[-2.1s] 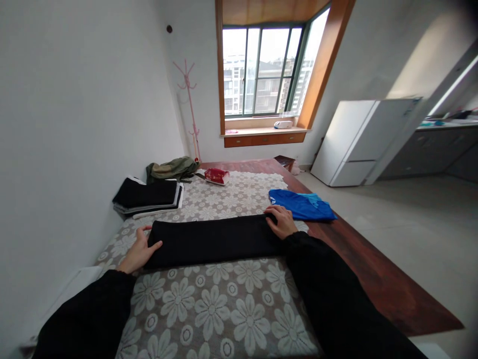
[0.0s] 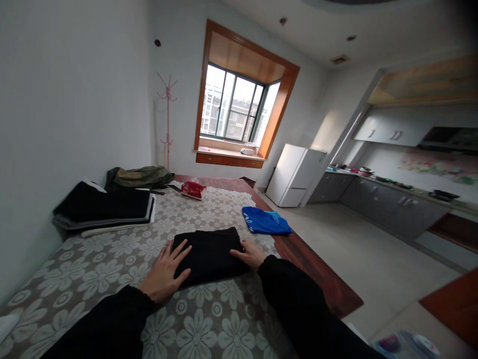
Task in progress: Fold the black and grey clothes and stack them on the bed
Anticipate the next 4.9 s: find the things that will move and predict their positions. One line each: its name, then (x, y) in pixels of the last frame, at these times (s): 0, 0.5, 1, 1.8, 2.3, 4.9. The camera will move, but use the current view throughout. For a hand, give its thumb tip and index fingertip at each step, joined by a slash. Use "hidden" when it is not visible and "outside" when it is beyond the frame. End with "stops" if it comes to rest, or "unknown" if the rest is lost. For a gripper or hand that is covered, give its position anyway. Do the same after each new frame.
plain black garment: (209, 254) (231, 221) (269, 221) (278, 221) stops
black printed T-shirt with white trim: (105, 204) (105, 204) (105, 204) (105, 204) (107, 203) (190, 235)
left hand: (188, 271)/(193, 247) (186, 264)/(189, 246) (186, 265)/(189, 253) (186, 264)/(188, 252) (149, 221)/(150, 211) (129, 239)/(127, 229)
right hand: (232, 252)/(238, 251) (245, 209)/(246, 199) (279, 214)/(282, 211) (237, 230)/(238, 218) (203, 239)/(200, 241) (242, 227)/(240, 213)

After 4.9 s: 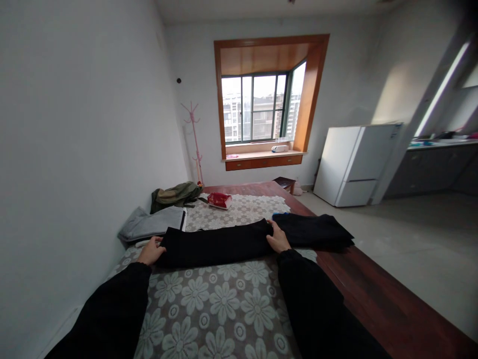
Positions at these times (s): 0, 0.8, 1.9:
black printed T-shirt with white trim: (217, 245) (216, 244) (221, 283)
left hand: (164, 250)/(163, 241) (167, 229)/(169, 228) (178, 248)/(182, 243)
right hand: (270, 238)/(266, 221) (264, 224)/(262, 224) (270, 232)/(270, 230)

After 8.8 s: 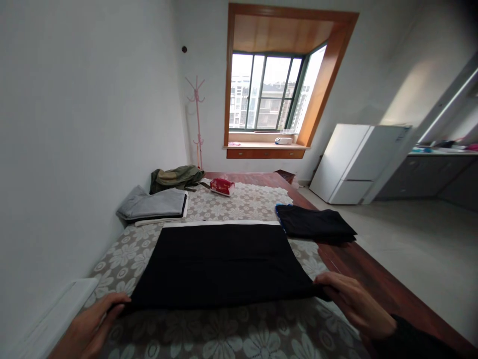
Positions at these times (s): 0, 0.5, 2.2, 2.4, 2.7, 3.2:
black printed T-shirt with white trim: (223, 264) (223, 240) (217, 241) (216, 238) (215, 238) (251, 240)
right hand: (323, 286)/(313, 284) (264, 217)/(261, 212) (238, 251)/(232, 240) (244, 240)/(238, 237) (258, 223)/(243, 222) (263, 223)/(261, 225)

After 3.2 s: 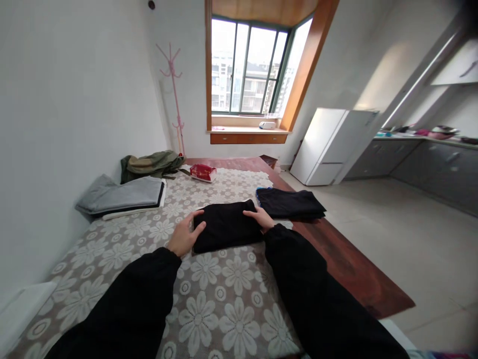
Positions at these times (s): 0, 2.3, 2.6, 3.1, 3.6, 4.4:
black printed T-shirt with white trim: (226, 225) hidden (279, 199) (287, 201) stops
left hand: (204, 223)/(205, 212) (205, 238)/(208, 226) stops

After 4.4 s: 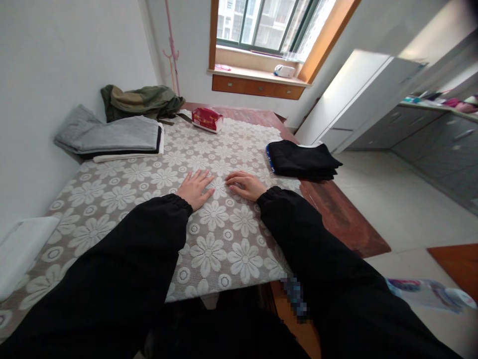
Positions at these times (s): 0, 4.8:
grey garment: (111, 135) (203, 170)
right hand: (230, 189)/(225, 188) (271, 161)/(270, 139)

